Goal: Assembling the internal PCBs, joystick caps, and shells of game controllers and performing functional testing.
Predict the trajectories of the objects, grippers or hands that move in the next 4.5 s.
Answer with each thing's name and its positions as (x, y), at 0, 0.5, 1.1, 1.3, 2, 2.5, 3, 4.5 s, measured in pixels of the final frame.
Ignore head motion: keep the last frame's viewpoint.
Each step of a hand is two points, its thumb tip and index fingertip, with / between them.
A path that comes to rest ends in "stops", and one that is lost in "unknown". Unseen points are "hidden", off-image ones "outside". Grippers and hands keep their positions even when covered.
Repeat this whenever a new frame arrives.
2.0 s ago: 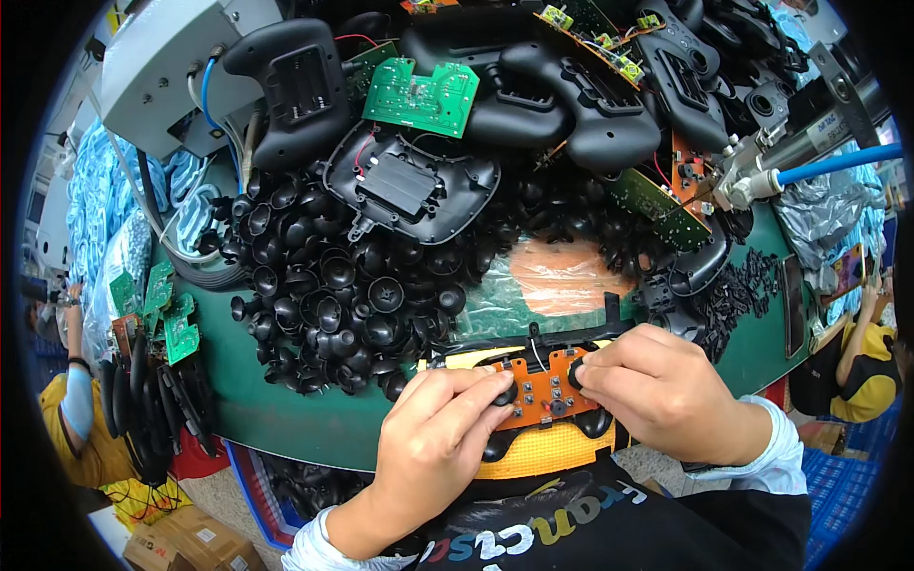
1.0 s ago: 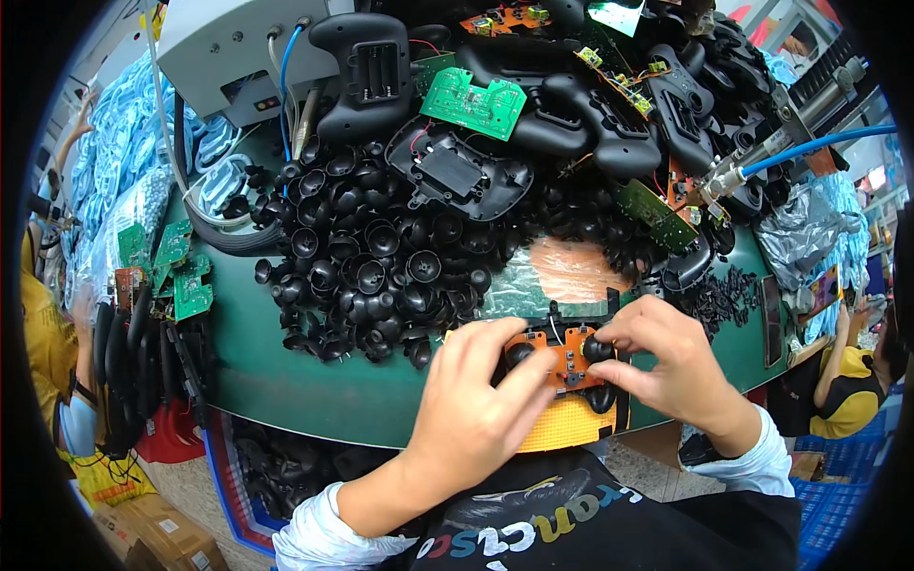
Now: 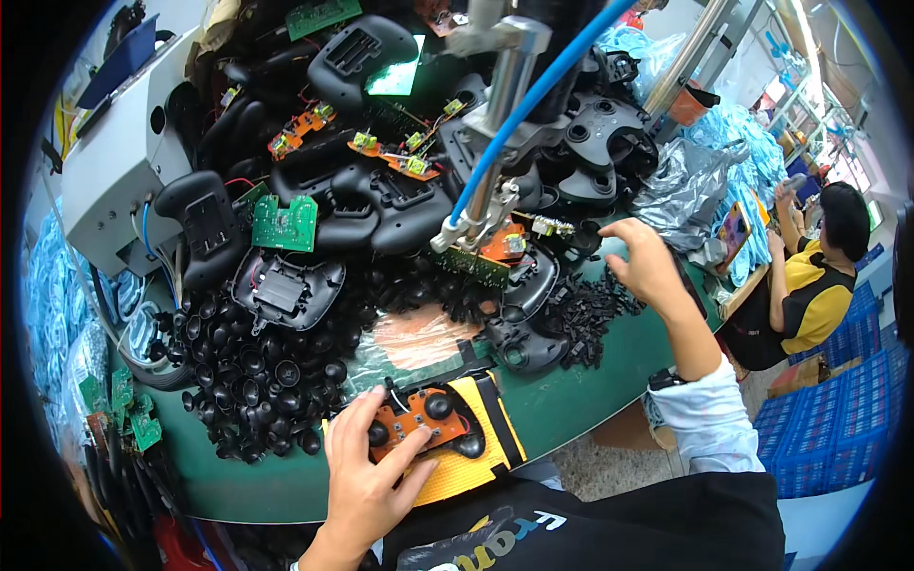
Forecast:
black controller back shell: (436, 435) (436, 435) (436, 435) (436, 435) (436, 435) (434, 456) (432, 478) (430, 432)
black controller front shell: (586, 240) (619, 231) (415, 420) (428, 381) (434, 414) (420, 426) (436, 479) hidden
left hand: (427, 467)/(423, 436) (395, 464)/(392, 442) (381, 441)/(354, 360) (344, 442)/(303, 378) (376, 462)/(352, 432) (412, 460)/(374, 407) (440, 495)/(413, 457) (424, 486)/(413, 472)
right hand: (610, 255)/(606, 240) (664, 230)/(656, 213) (473, 438)/(422, 369) (471, 411)/(451, 335) (471, 442)/(451, 380) (455, 461)/(435, 402) (454, 499)/(431, 450) (497, 451)/(471, 436)

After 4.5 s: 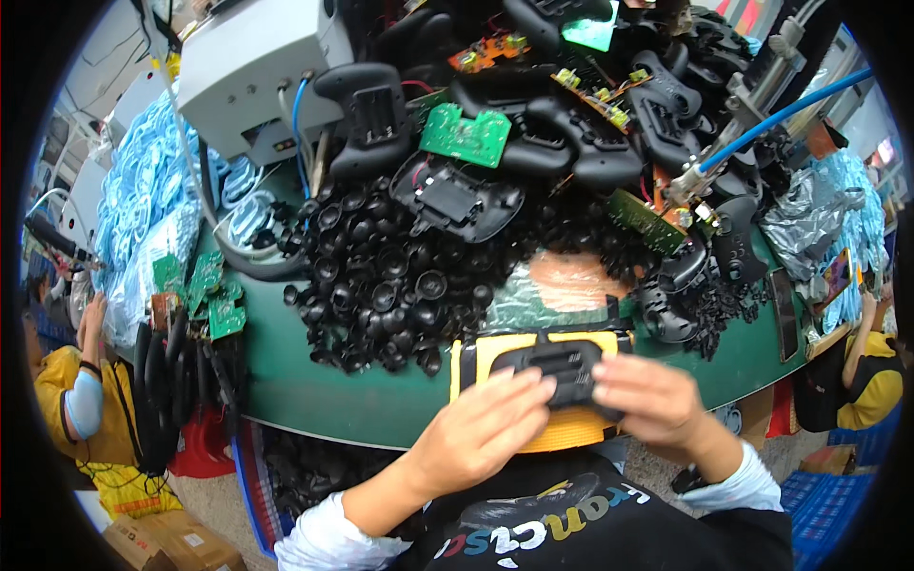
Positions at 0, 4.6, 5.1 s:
black controller back shell: (560, 377) (577, 369) (554, 380)
pneumatic screwdriver with blue hose: (743, 114) (562, 520) (718, 300)
left hand: (530, 432)/(533, 413) (555, 377)/(545, 335) (529, 431)/(531, 361)

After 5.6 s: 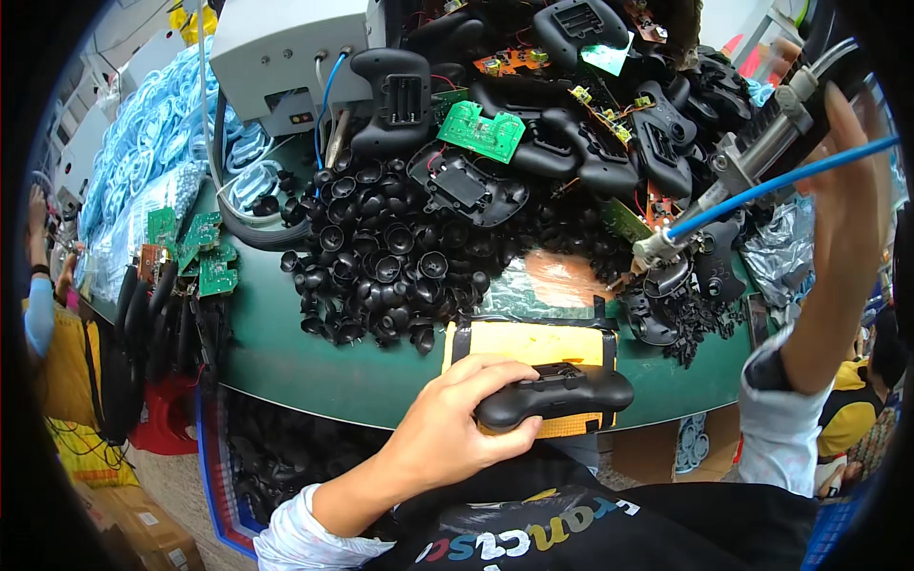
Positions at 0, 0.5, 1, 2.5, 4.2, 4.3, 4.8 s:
pneumatic screwdriver with blue hose: (757, 157) (731, 133) stops
orange circuit board: hidden hidden hidden (562, 382) (530, 353) (533, 357) (508, 392)
black controller back shell: hidden hidden hidden (565, 415) (554, 396) (558, 397) (552, 405)
left hand: (532, 433)/(533, 381) (536, 414)/(535, 377) (448, 489)/(458, 413) (549, 399)/(545, 367) (531, 367)/(521, 326) (528, 374)/(518, 330) (489, 397)/(492, 369)
right hand: (806, 137)/(790, 97) (562, 410)/(574, 371) (666, 242)/(673, 229) (601, 346)/(568, 365) (594, 402)/(611, 361) (581, 412)/(594, 373) (706, 364)/(708, 361)

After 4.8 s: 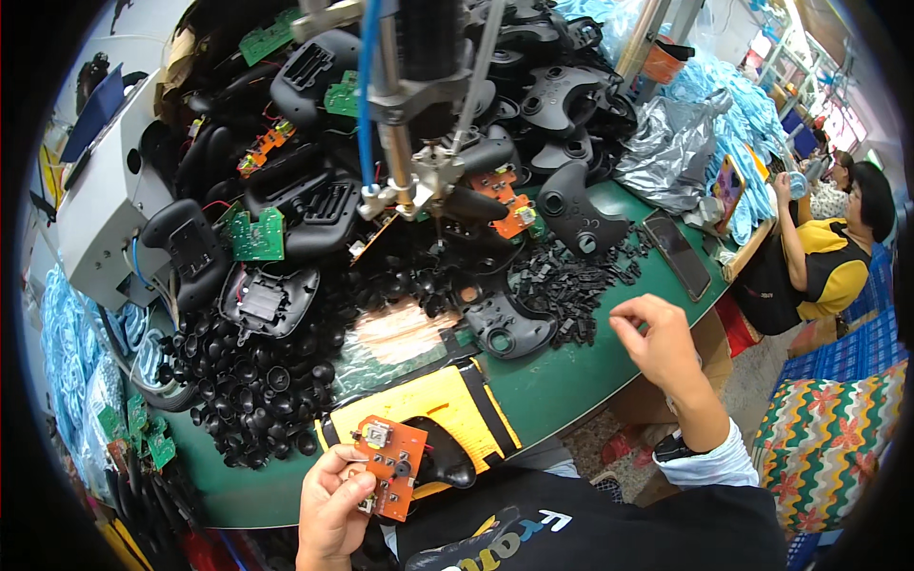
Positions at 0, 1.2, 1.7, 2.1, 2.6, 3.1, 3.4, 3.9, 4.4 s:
orange circuit board: (386, 464) (397, 443) (392, 434) (395, 437) (410, 422) (410, 428) (398, 420) (429, 391) (420, 411)
black controller back shell: (436, 457) (444, 456) (429, 425) (428, 422) (435, 435) (450, 444) (442, 458) (437, 434) (423, 437)
small black plastic switch piece: hidden (478, 417) (444, 424) (446, 425) (447, 418) hidden hidden hidden hidden
left hand: (365, 477)/(365, 448) (416, 459)/(397, 416) (423, 444)/(394, 409) (425, 445)/(392, 413) (434, 440)/(396, 407) (430, 452)/(423, 398) (416, 449)/(391, 385) (445, 477)/(417, 463) (427, 473)/(404, 461)
right hand: (611, 324)/(613, 319) (484, 424)/(479, 412) (451, 426)/(447, 414) (453, 428)/(448, 416) (459, 423)/(453, 408) (449, 460)/(391, 392) (432, 407)/(406, 360) (457, 360)/(449, 327) (458, 393)/(445, 365)

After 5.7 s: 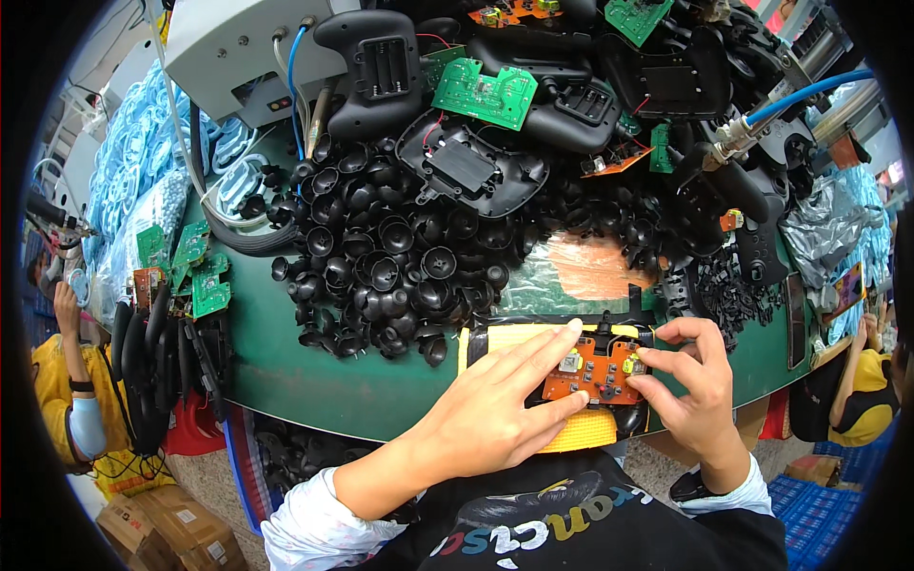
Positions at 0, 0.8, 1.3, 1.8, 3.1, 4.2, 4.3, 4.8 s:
orange circuit board: (591, 371) (584, 379) (566, 378) (590, 377) stops
black controller back shell: (607, 400) (581, 391) (565, 393) (591, 398) stops
left hand: (554, 423)/(588, 394) (537, 439)/(570, 406) (538, 435)/(573, 403) (473, 408)/(478, 386) (553, 393)/(557, 363) (549, 398)/(556, 366) (552, 396)/(559, 364) (534, 415)/(555, 339)
right hand: (633, 383)/(645, 356) (620, 424)/(630, 410) (588, 388)/(597, 376) (509, 285)/(501, 274) (629, 378)/(630, 365) (627, 382)/(632, 365) (629, 383)/(635, 367) (733, 307)/(751, 279)

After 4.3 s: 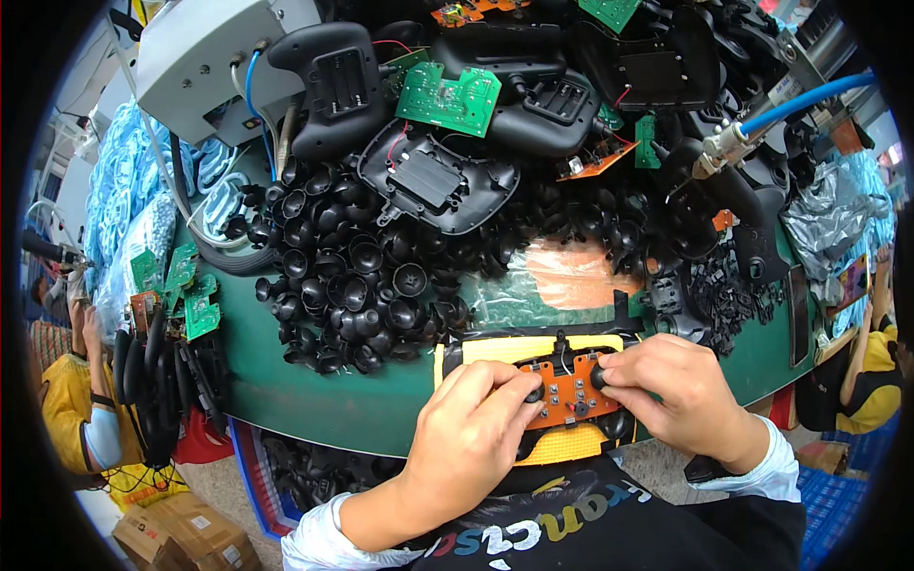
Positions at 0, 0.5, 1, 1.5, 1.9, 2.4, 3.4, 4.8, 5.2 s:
pneumatic screwdriver with blue hose: (778, 97) (778, 97) (778, 97) (778, 97) (778, 97) (778, 97) (778, 97) (778, 97) (784, 73)
black controller back shell: (574, 414) (574, 414) (574, 414) hidden hidden hidden (577, 450) (561, 391) (554, 386)
black controller front shell: (763, 238) (763, 238) (758, 304) (567, 384) (556, 398) (555, 393) (577, 465) hidden hidden
black joystick cap: (533, 391) (514, 397) (514, 397) (514, 397) (514, 397) (514, 397) hidden hidden hidden
left hand: (530, 409)/(534, 378) (515, 425)/(528, 354) (601, 440)/(601, 349) (542, 440)/(551, 381) (534, 435)/(496, 349) (532, 433)/(500, 361) (559, 469)/(563, 434) (524, 455)/(533, 432) (543, 437)/(589, 403)
right hand: (610, 395)/(616, 380) (725, 314)/(745, 283) (741, 377)/(746, 259) (610, 421)/(630, 357) (593, 429)/(599, 373) (578, 437)/(580, 362) (570, 468)/(577, 449) (612, 429)/(609, 412) unknown

